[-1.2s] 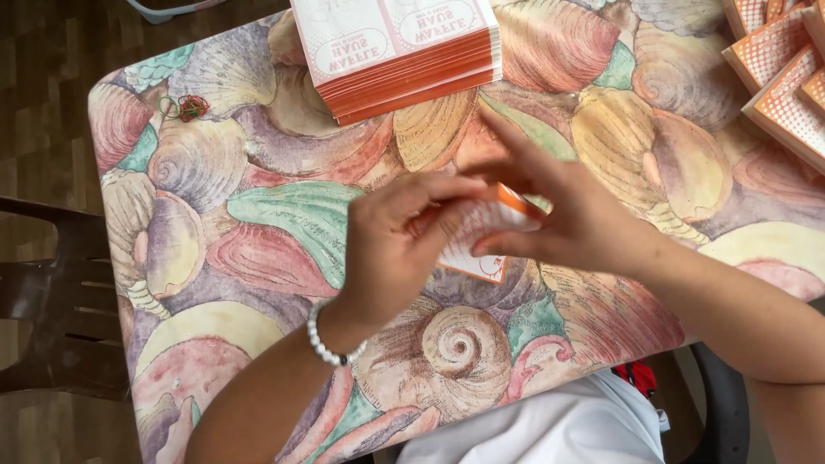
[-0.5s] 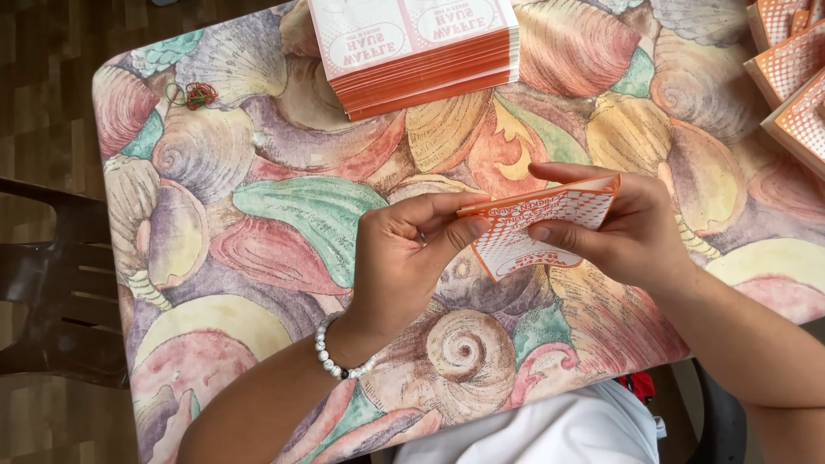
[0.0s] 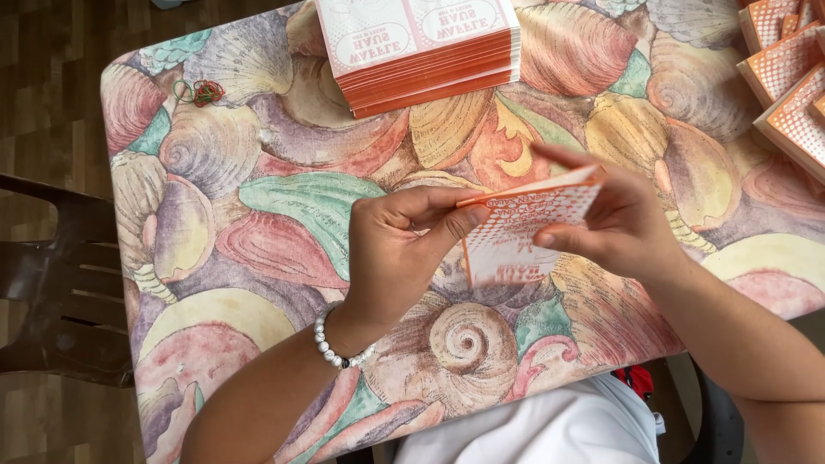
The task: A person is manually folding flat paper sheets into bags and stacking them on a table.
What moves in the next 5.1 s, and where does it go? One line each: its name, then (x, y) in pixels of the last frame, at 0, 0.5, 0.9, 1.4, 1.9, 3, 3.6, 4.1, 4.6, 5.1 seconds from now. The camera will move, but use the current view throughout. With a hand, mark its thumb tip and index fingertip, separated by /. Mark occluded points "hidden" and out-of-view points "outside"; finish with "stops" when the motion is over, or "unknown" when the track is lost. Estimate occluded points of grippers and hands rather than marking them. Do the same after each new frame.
orange and white printed paper bag: (522, 232) (485, 259) (511, 256) (503, 243) (507, 254) (521, 194) (516, 183) (519, 183) stops
left hand: (484, 213)/(481, 196) (473, 216)/(468, 209) (461, 212)/(458, 203) (459, 212)/(454, 197) (468, 227)/(467, 210) (449, 202)/(439, 202) (460, 203)/(475, 166) (464, 209)/(475, 157) (464, 216)/(476, 156) (466, 217)/(479, 156)
right hand: (544, 240)/(538, 193) (547, 300)/(536, 233) (583, 243)/(603, 118) (552, 205)/(559, 189) (579, 228)/(587, 194) (484, 224)/(488, 224) (500, 225)/(497, 229) (565, 233)/(544, 221) (574, 232)/(561, 219) (521, 232)/(517, 225)

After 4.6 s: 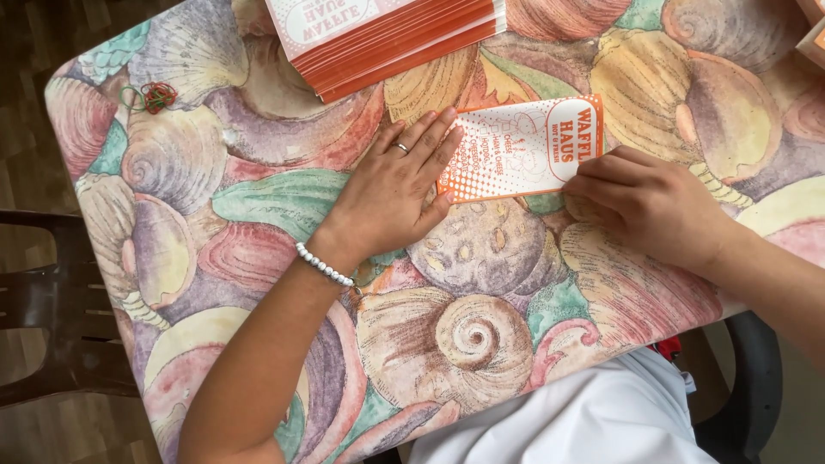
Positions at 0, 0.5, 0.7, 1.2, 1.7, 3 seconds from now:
right hand: (582, 200)/(566, 186) (520, 208)/(516, 200) (569, 200)/(558, 189) (569, 198)/(564, 188) (488, 132)/(484, 125) (495, 139)/(481, 111)

